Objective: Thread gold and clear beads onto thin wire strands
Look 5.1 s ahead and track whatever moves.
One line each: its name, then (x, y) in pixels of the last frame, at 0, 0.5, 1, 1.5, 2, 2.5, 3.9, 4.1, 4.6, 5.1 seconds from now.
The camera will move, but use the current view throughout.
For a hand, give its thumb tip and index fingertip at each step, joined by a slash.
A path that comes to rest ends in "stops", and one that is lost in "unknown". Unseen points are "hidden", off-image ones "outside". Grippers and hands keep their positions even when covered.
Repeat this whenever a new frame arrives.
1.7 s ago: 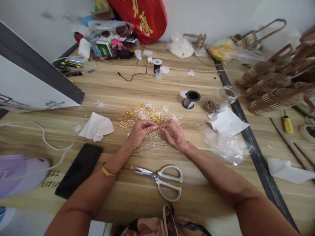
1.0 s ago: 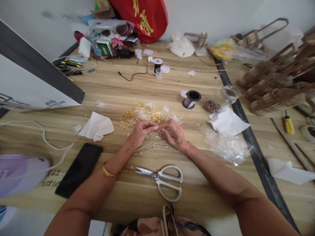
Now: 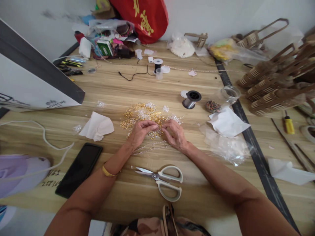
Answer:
thin beading wire strand: (160, 127) (160, 127) (160, 127) (160, 127) (160, 128) (159, 129) (165, 126) (166, 124) (171, 126) (169, 126)
left hand: (158, 127)/(157, 126) (158, 127)/(157, 125) (158, 128)/(158, 126) (158, 129)/(158, 127) (159, 129)/(159, 127) (159, 130)/(159, 128) (163, 132)/(162, 133) (160, 130)/(160, 132) (156, 128)/(156, 130) (156, 128)/(156, 130)
right hand: (163, 131)/(161, 130) (163, 130)/(162, 130) (163, 131)/(162, 130) (163, 131)/(161, 130) (162, 131)/(160, 130) (161, 132)/(159, 130) (182, 115)/(173, 117) (185, 109)/(176, 112) (186, 117)/(184, 116) (185, 122)/(183, 124)

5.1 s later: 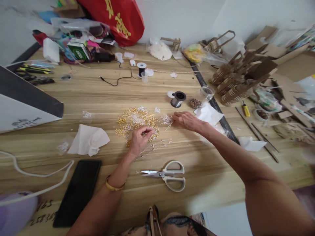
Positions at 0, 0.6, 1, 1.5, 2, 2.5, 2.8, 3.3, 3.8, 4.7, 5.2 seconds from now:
thin beading wire strand: (165, 127) (163, 129) (160, 135) (162, 141) (163, 140) (163, 134) (166, 126) (154, 134) (161, 135) (167, 136) (170, 136)
left hand: (155, 131)/(155, 132) (152, 127)/(153, 128) (154, 128)/(153, 129) (153, 128)/(152, 128) (160, 135)/(160, 136) (161, 137)/(160, 138) (159, 136)/(158, 136) (153, 130)/(149, 131) (162, 134)/(160, 135) (165, 137)/(169, 137) (169, 139)/(170, 136)
right hand: (177, 120)/(175, 122) (174, 126)/(172, 127) (169, 136)/(168, 137) (174, 141)/(176, 144) (169, 140)/(170, 142) (170, 129)/(168, 130) (179, 116)/(176, 115) (181, 118)/(175, 112) (163, 138)/(158, 133) (169, 137)/(168, 138) (173, 133)/(172, 134)

